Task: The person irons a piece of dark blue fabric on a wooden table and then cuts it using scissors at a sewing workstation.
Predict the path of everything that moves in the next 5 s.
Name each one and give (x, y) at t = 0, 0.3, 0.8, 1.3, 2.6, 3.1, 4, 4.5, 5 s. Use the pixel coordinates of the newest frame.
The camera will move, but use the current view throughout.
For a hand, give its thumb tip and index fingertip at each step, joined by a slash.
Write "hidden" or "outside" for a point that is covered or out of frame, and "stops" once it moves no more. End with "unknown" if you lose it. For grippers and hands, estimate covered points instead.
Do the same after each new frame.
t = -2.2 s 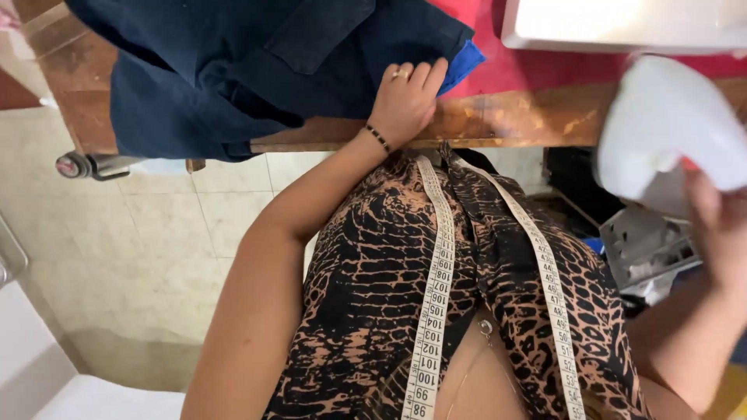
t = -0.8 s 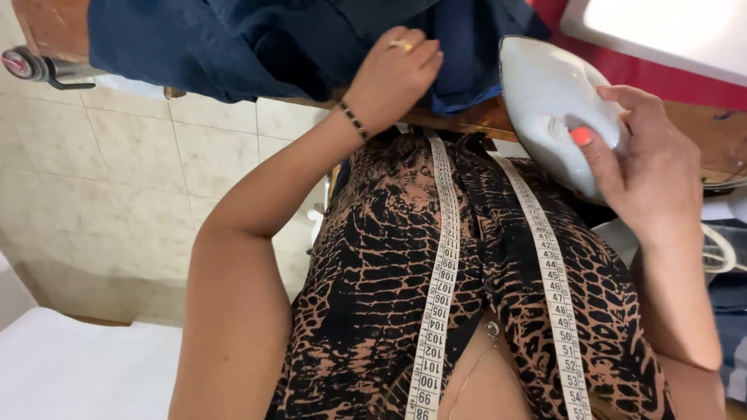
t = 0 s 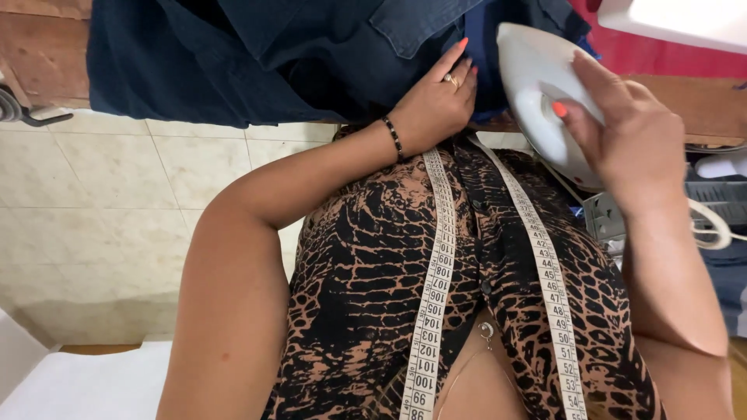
white clothes iron: (553, 100) (541, 90) (576, 103) (569, 87) (518, 80) (516, 61) (508, 72) (507, 54) (502, 72)
left hand: (472, 91)/(478, 80) (476, 104)/(477, 100) (469, 108)/(477, 100) (485, 120)/(508, 106) (457, 95)/(455, 88) unknown
right hand: (561, 103)/(579, 58) (545, 93)/(559, 49) (573, 107)/(585, 55) (582, 85)/(606, 33) (508, 81)/(524, 27) (511, 48)/(532, 2) (499, 73)/(514, 25) (501, 37)/outside (490, 79)/(496, 32)

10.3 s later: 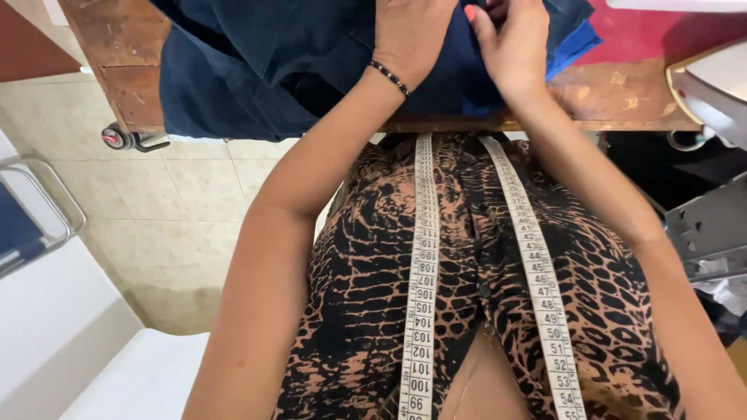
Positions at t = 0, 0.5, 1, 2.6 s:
right hand: (471, 8)/(489, 8) (482, 36)/(488, 42) (499, 10)/(508, 19) (486, 16)/(500, 23)

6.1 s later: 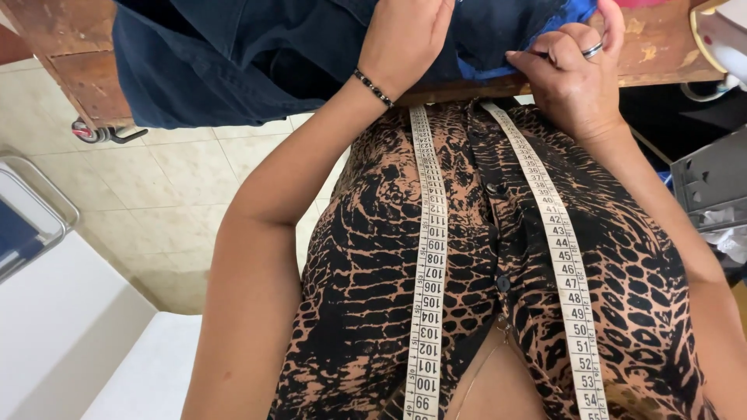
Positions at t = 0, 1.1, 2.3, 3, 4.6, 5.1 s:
dark blue garment: (321, 52) (322, 49) (323, 51) (318, 51) (314, 49) (312, 37)
right hand: (527, 42)/(509, 56) (500, 43)/(510, 40) (505, 40)/(514, 36) (508, 51)/(500, 56) (522, 51)/(501, 44) (681, 140)/(739, 131)

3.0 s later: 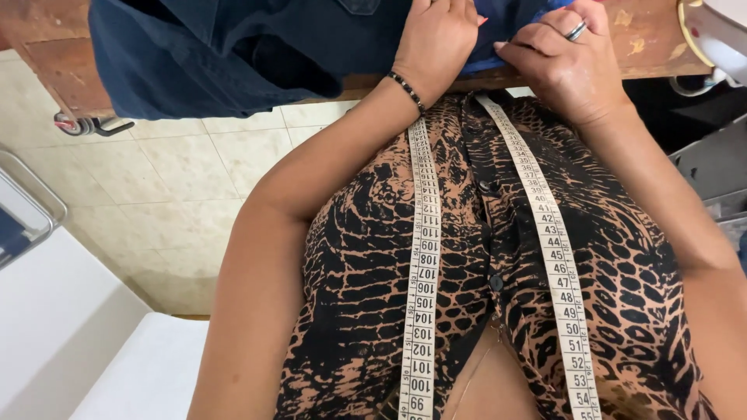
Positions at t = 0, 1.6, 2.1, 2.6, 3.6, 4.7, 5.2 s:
white clothes iron: (717, 33) (717, 33) (717, 33) outside (533, 65) (504, 27) (505, 24)
dark blue garment: (309, 44) (305, 42) (302, 29) outside (342, 11) (325, 19) (318, 24)
right hand: (503, 43)/(496, 47) (518, 42)/(496, 36) (677, 131)/(736, 122) outside (534, 51)/outside (501, 11)/outside (500, 10)/outside

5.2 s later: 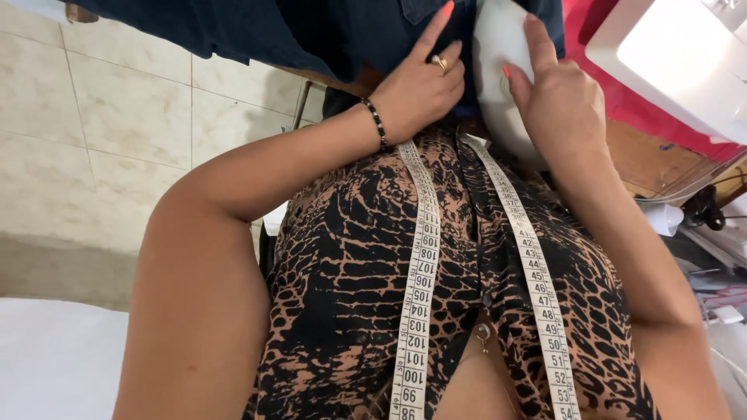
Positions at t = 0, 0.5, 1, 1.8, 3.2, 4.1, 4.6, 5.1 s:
white clothes iron: (512, 77) (497, 67) (497, 79) (502, 81) (510, 97) (507, 92) (507, 97) (503, 99)
dark blue garment: (344, 35) (335, 36) (336, 35) (337, 40) (353, 56) (349, 52) (348, 51) (352, 28)
left hand: (454, 83)/(458, 76) (449, 72)/(439, 83) (443, 77)/(438, 92) (440, 76)/(434, 94) outside outside outside outside
right hand: (506, 66)/(535, 20) (493, 61)/(518, 10) (488, 72)/(517, 28) (500, 76)/(530, 31) (512, 73)/(550, 47) (503, 77)/(543, 48) (501, 84)/(543, 53) (498, 86)/(538, 58)

